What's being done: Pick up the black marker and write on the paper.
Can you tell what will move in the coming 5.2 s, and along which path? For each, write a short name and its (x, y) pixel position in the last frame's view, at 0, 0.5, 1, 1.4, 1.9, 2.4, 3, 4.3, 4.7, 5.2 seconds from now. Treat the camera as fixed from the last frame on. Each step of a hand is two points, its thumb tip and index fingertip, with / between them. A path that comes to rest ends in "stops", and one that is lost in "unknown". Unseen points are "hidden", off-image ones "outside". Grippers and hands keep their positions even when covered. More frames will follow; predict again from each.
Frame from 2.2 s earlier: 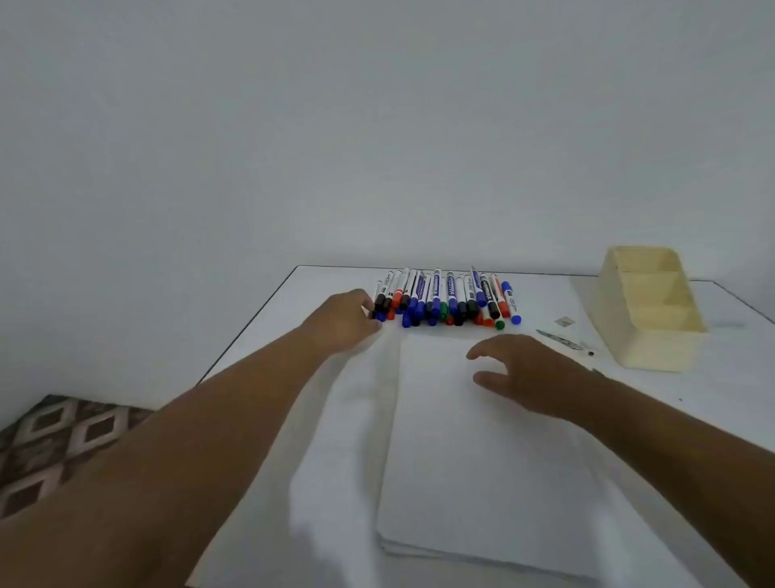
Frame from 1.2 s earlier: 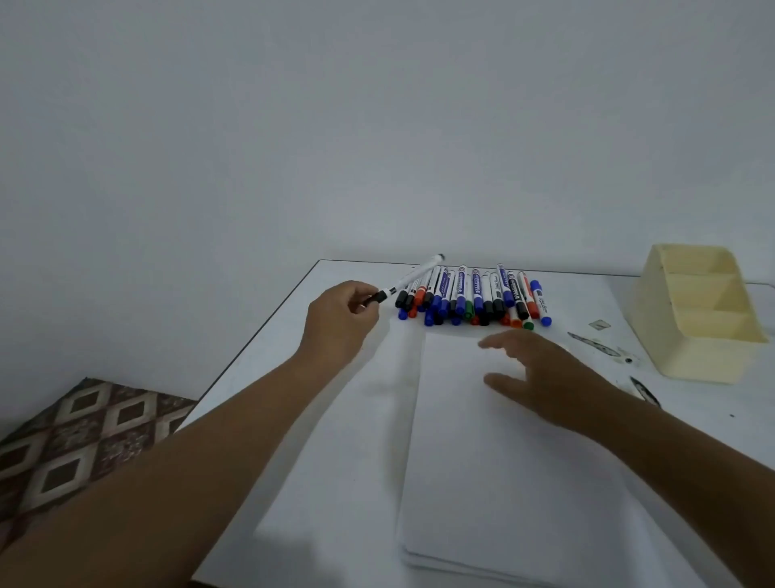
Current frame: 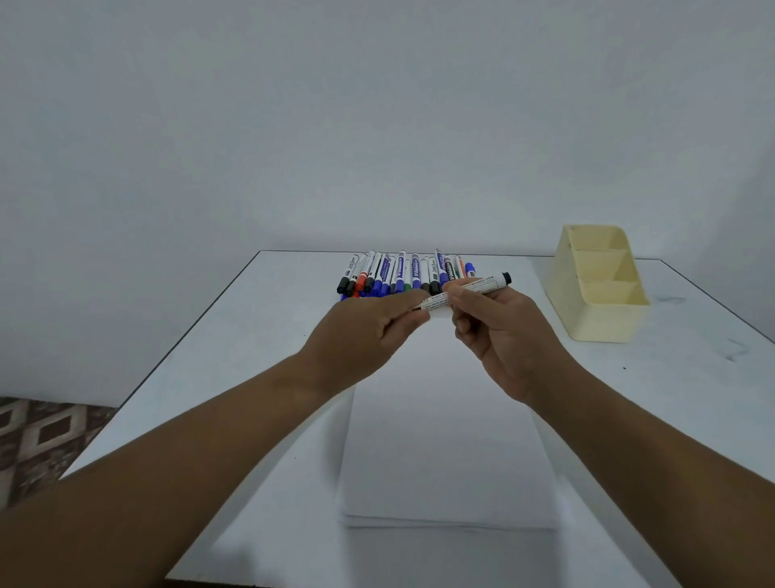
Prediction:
black marker with white barrel: (463, 292) (474, 312) (451, 313) (440, 305) (430, 288) (423, 293) (407, 299) (410, 298) (410, 300) (416, 298)
left hand: (422, 308)/(427, 290) (324, 334)/(348, 313) (335, 316)/(346, 296) (369, 345)/(364, 313) (377, 374)/(368, 325) (376, 380)/(370, 332) (370, 388)/(367, 328) stops
right hand: (451, 290)/(444, 290) (472, 302)/(470, 304) (447, 302)/(448, 305) (438, 293)/(434, 296) (410, 294)/(418, 286) (403, 298)/(405, 296) (386, 306)/(390, 303) (393, 305)/(395, 304) stops

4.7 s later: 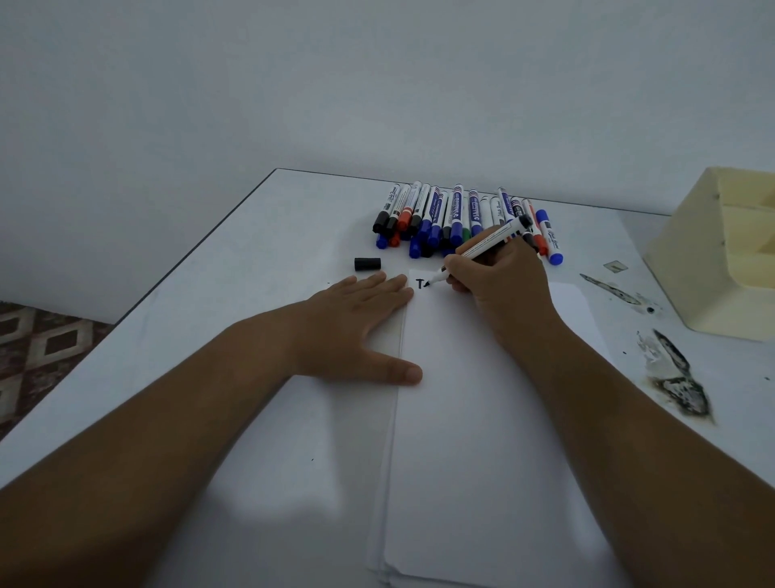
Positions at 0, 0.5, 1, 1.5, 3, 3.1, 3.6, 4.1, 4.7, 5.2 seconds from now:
black marker with white barrel: (477, 251) (485, 250) (485, 250) (489, 248) (475, 244) (467, 247) (463, 248) (450, 256) (450, 256) (488, 238)
black marker cap: (367, 263) (367, 263) (367, 263) (367, 263) (364, 266) (365, 264) (381, 262) (385, 267) (392, 274) (434, 249)
left hand: (417, 371)/(413, 285) (416, 372)/(412, 285) (418, 372)/(413, 287) (416, 374)/(411, 286) (366, 269)/(368, 258) (364, 268)/(370, 258) (371, 268)/(385, 255) (374, 268)/(393, 263) (387, 273)/(398, 270) (435, 324)/(406, 265)
right hand: (450, 256)/(455, 258) (456, 257)/(461, 258) (457, 260)/(461, 262) (460, 254)/(468, 257) (459, 251)/(469, 236) (453, 253)/(465, 239) (453, 253)/(458, 242) (442, 260)/(449, 251) (440, 259)/(446, 250) (481, 239)/(487, 233)

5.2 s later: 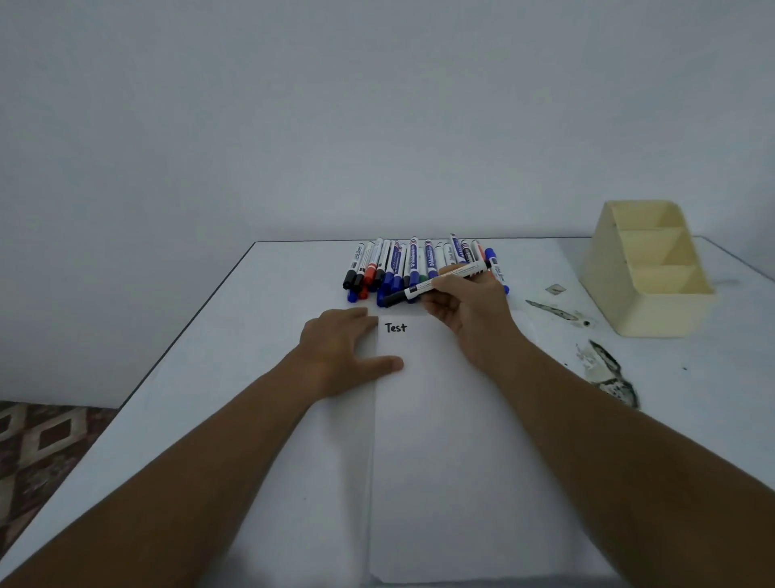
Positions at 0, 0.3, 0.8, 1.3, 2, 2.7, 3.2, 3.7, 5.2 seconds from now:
black marker with white barrel: (436, 282) (488, 238) (672, 140) (669, 166) (649, 190) (632, 212) stops
black marker cap: (394, 298) (452, 271) (634, 193) (645, 208) hidden hidden hidden hidden hidden
thick black marker with white barrel: (354, 267) (354, 267) (354, 267) (354, 267) (354, 267) (354, 267) (359, 262) (349, 270) (450, 285)
black marker cap: (349, 280) (349, 280) (349, 280) (349, 280) (349, 280) (349, 280) (354, 277) (347, 286) (409, 298)
left hand: (404, 362)/(375, 313) (401, 359)/(371, 311) (404, 361)/(373, 308) (403, 361)/(377, 305) (408, 358)/(380, 305) (372, 313)/(360, 290) (350, 289)/(360, 271) (339, 289)/(343, 283) (396, 306)/(406, 285)
right hand: (433, 284)/(436, 278) (483, 240)/(487, 235) (676, 144)/(714, 59) (686, 160)/(691, 114) (622, 199)/(634, 148) (451, 321)/(446, 323) (447, 318)/(443, 319) (448, 318)/(445, 317) (457, 278)/(470, 255)

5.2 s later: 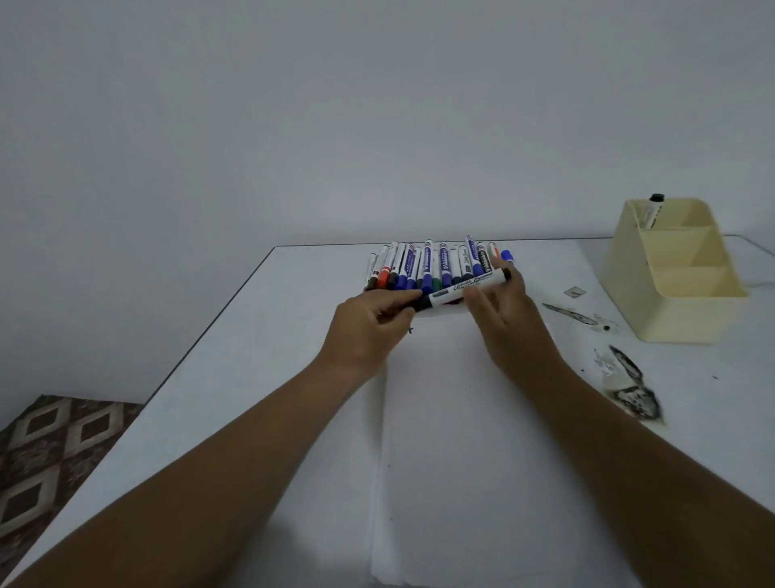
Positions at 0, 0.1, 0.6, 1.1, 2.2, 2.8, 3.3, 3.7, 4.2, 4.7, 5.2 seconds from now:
thick black marker with white barrel: (461, 290) (475, 291) (498, 289) (499, 297) (492, 296) (496, 289) (442, 287) (449, 297) (436, 300) (427, 306) (426, 306)
black marker cap: (419, 303) (434, 308) (420, 315) (407, 321) (372, 343) (365, 340) (356, 345) hidden hidden hidden hidden
white sheet of paper: (478, 428) (478, 428) (478, 428) (478, 428) (480, 426) (457, 423) stops
left hand: (406, 311)/(416, 290) (422, 314)/(435, 291) (478, 303)/(482, 291) (415, 327)/(417, 303) (406, 360)/(378, 303) (370, 343)/(383, 328) (373, 341)/(366, 340) (404, 361)/(391, 315) (404, 367)/(391, 317) stops
right hand: (466, 283)/(481, 259) (486, 273)/(491, 275) (501, 271)/(502, 280) (512, 271)/(508, 286) (499, 273)/(492, 288) (504, 268)/(488, 285) (446, 264)/(444, 274) (456, 281)/(451, 285) (416, 309)/(426, 294) (410, 311)/(416, 304) (408, 311)/(414, 306)

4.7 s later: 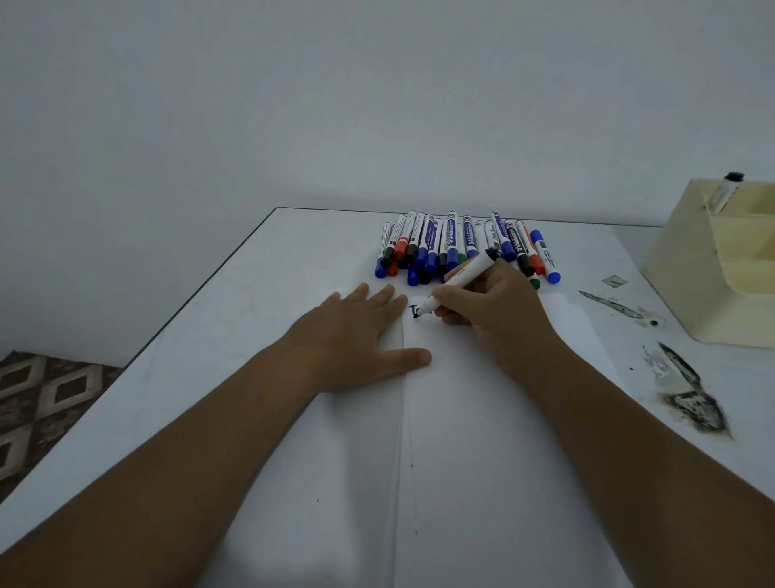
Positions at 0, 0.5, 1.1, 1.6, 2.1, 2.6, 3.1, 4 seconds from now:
thick black marker with white barrel: (457, 282) (457, 282) (458, 284) (460, 285) (462, 283) (468, 280) (470, 280) (471, 273)
left hand: (427, 352)/(407, 292) (428, 353)/(406, 289) (428, 354)/(406, 290) (427, 355)/(405, 291) (426, 354)/(405, 291) (427, 354)/(404, 290) (427, 355)/(406, 281) (366, 320)/(373, 313)
right hand: (436, 286)/(444, 279) (434, 287)/(442, 281) (437, 287)/(447, 282) (440, 289)/(447, 284) (441, 288)/(451, 281) (448, 282)/(462, 273) (449, 284)/(462, 276) (457, 274)/(469, 262)

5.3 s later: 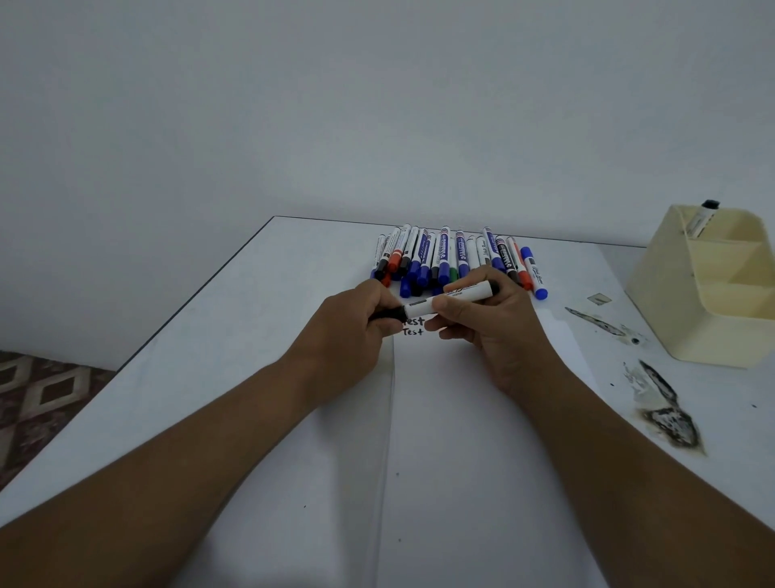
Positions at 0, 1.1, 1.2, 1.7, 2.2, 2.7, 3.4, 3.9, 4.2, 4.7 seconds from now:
thick black marker with white barrel: (442, 301) (505, 259) (526, 243) outside (740, 206) (763, 232) stops
black marker cap: (391, 315) (452, 275) (472, 265) (751, 169) hidden hidden hidden hidden hidden hidden
black marker with white barrel: (387, 252) (387, 252) (387, 252) (387, 252) (387, 252) (387, 252) (387, 252) (385, 251) (378, 245) (514, 299)
left hand: (394, 320)/(402, 317) (423, 352)/(400, 297) (420, 352)/(398, 298) (432, 353)/(403, 297) (432, 356)/(403, 297) (435, 351)/(408, 296) (370, 286)/(369, 268) (386, 274)/(389, 263) (365, 258)/(368, 244) (453, 320)/(470, 304)
right hand: (438, 301)/(447, 293) (503, 259)/(541, 229) (522, 245)/(562, 209) outside (747, 191)/(731, 179) (546, 244)/(546, 196) (459, 337)/(455, 335) (463, 335)/(459, 338) (464, 337)/(462, 342) (539, 272)/(533, 269)

